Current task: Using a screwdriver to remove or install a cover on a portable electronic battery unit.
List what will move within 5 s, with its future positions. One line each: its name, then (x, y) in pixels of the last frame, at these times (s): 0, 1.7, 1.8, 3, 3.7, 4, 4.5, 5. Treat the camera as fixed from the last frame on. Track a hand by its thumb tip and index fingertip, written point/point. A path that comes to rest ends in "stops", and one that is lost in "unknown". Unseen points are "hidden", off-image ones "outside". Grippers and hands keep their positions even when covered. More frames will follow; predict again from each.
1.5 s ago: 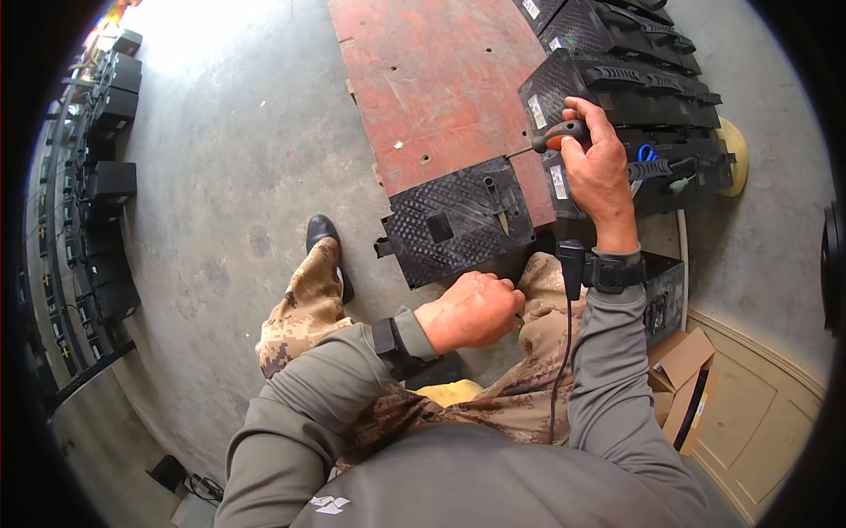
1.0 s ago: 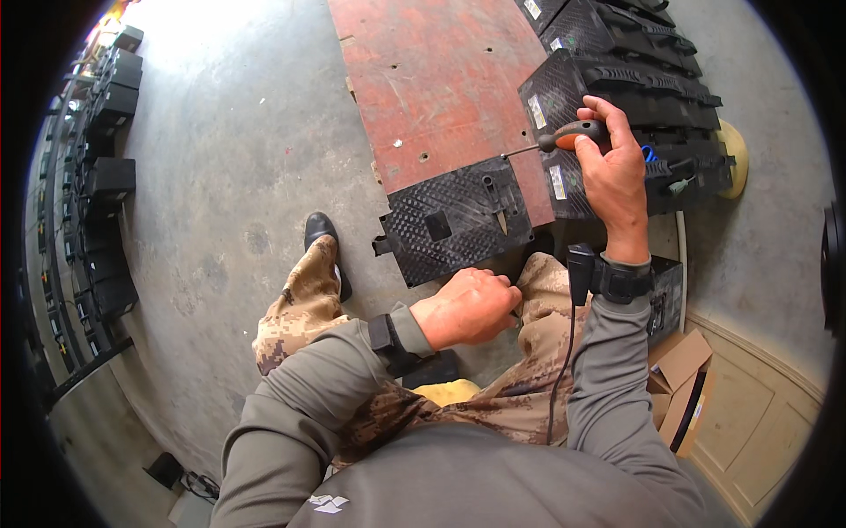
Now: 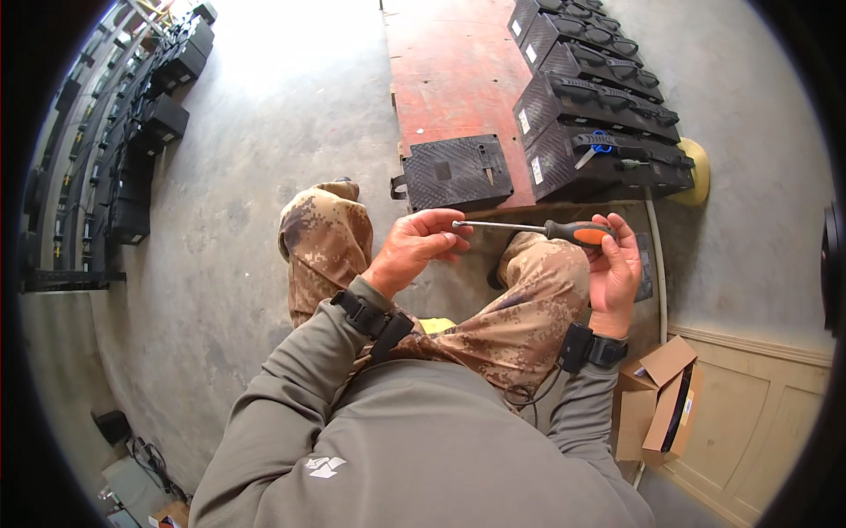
screwdriver with orange and black handle: (547, 230) (493, 299) (493, 299) (481, 303) stops
left hand: (451, 236)/(460, 213) (404, 292)/(407, 288) (403, 290)/(406, 286) (403, 305)/(406, 303) (407, 311)/(410, 308) (410, 309)/(411, 308) (411, 302)/(412, 300) (411, 311)/(413, 306)
right hand: (607, 238)/(612, 215) (533, 303)/(529, 292) (533, 302)/(528, 290) (523, 296)/(515, 287) stops

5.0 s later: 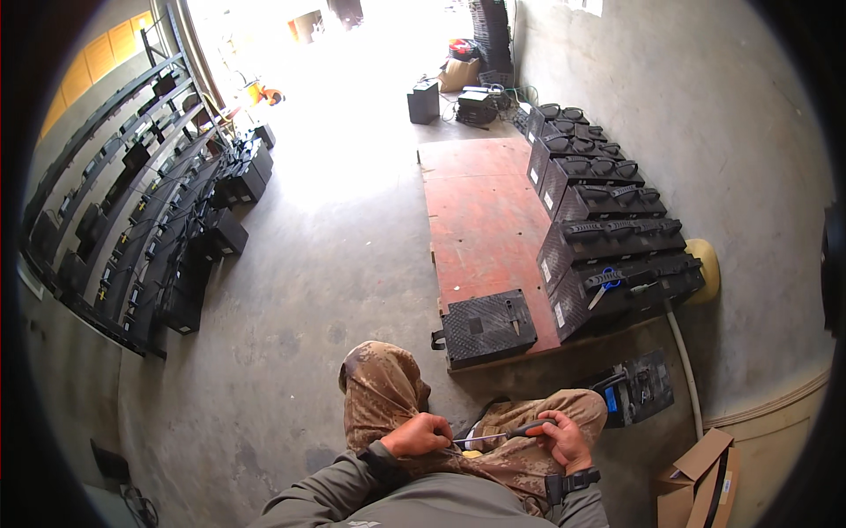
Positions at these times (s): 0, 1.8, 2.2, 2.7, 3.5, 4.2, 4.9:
screwdriver with orange and black handle: (509, 434) (505, 426) (505, 428) (510, 429) (509, 428) (474, 410) (477, 410)
left hand: (447, 441)/(450, 438) (441, 429)/(444, 424) (443, 434)/(445, 426) (448, 437)/(450, 425) (440, 433)/(445, 426) (418, 373)/(423, 372) (430, 371)/(439, 372)
right hand: (544, 424)/(541, 416) (538, 419)/(533, 414) (542, 422)/(537, 418) (549, 421)/(544, 416) (547, 424)/(544, 415) (514, 411)/(494, 421) (509, 417)/(501, 415)

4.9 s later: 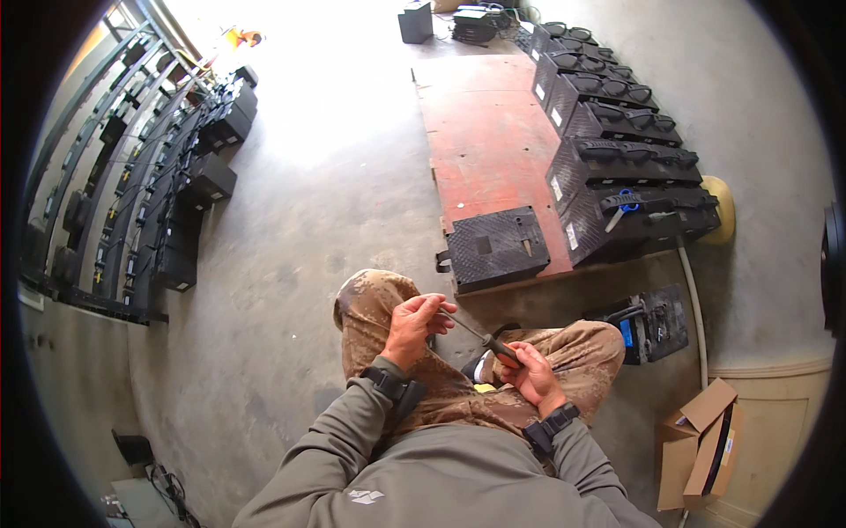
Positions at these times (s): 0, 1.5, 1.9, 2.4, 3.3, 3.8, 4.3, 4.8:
screwdriver with orange and black handle: (486, 341) (474, 339) (472, 337) (469, 337) (485, 336) (485, 336) (477, 336) (475, 337)
left hand: (434, 298)/(444, 299) (417, 296)/(430, 299) (411, 291)/(424, 295) (410, 291)/(421, 295) (428, 298)/(440, 299) (426, 297)/(440, 300) (411, 293)/(428, 296) (409, 293)/(426, 295)
right hand: (521, 348)/(512, 346) (505, 351)/(496, 344) (510, 342)/(493, 343) (502, 345)/(489, 345) (520, 345)/(507, 346) (517, 349)/(509, 343) (512, 343)/(502, 343) (509, 344)/(496, 344)

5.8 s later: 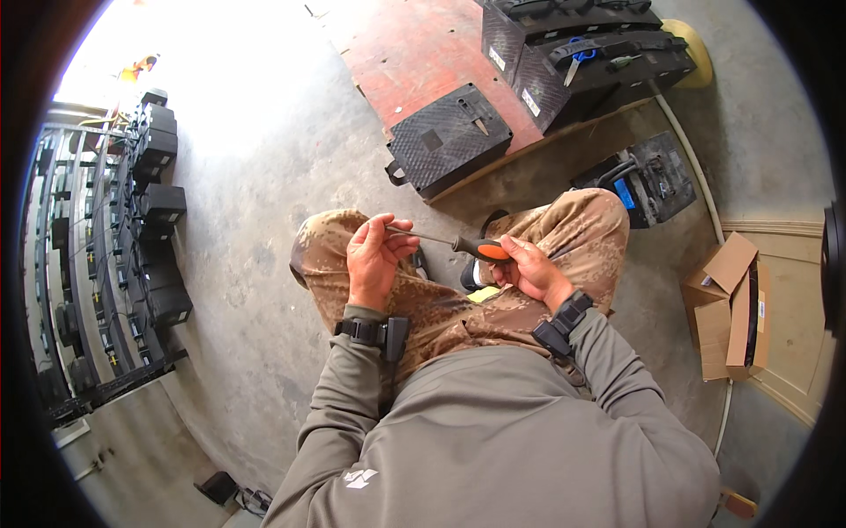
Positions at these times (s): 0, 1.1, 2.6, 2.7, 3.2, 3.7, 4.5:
right hand: (505, 238)/(486, 245) (490, 253)/(481, 244) (493, 250)/(484, 245) stops

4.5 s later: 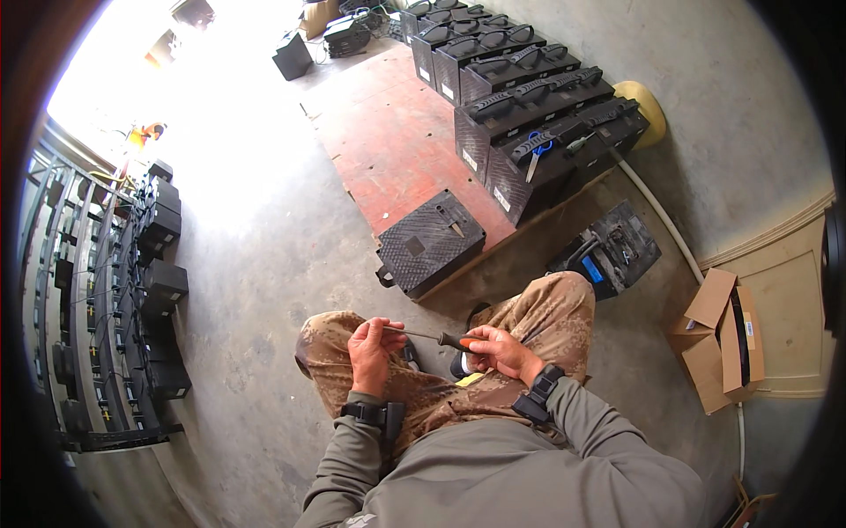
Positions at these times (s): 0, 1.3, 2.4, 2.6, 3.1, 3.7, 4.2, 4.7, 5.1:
right hand: (473, 337)/(466, 337) (477, 333)/(468, 335) (478, 337)/(469, 335) (478, 331)/(469, 333) (478, 336)/(471, 331) (482, 327)/(470, 334) (480, 336)/(471, 332) (483, 334)/(476, 329) (486, 325)/(475, 329)

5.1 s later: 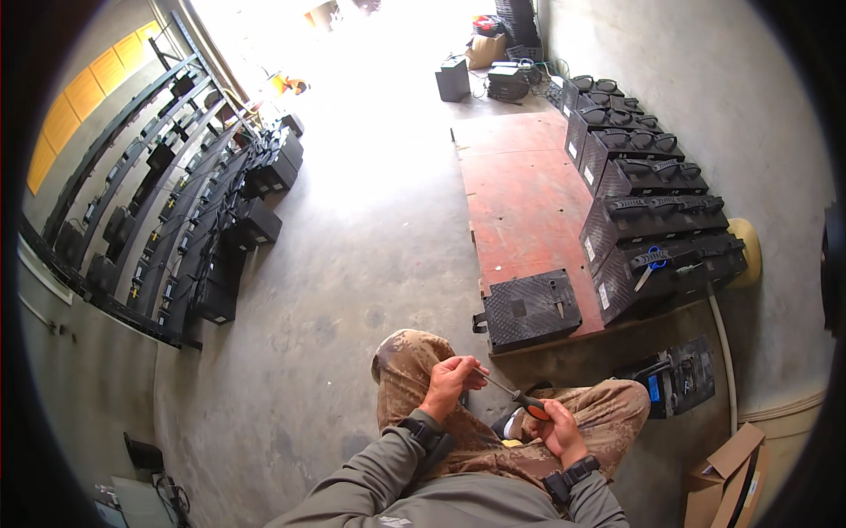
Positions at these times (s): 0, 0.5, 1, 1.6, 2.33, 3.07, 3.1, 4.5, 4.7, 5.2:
left hand: (469, 358)/(477, 364) (467, 358)/(475, 365) (466, 357)/(474, 364) (466, 357)/(474, 364) (472, 357)/(481, 361) (462, 355)/(473, 351) (459, 355)/(470, 350) (471, 332)/(475, 336) (480, 327)/(484, 331) (482, 328)/(486, 332)
right hand: (551, 402)/(539, 402) (543, 409)/(536, 402) (546, 402)/(534, 401) (545, 404)/(536, 402) (549, 404)/(539, 402) (535, 411)/(534, 401) (534, 411)/(534, 401) (544, 398)/(529, 402) (544, 398)/(531, 400) (551, 397)/(543, 398)

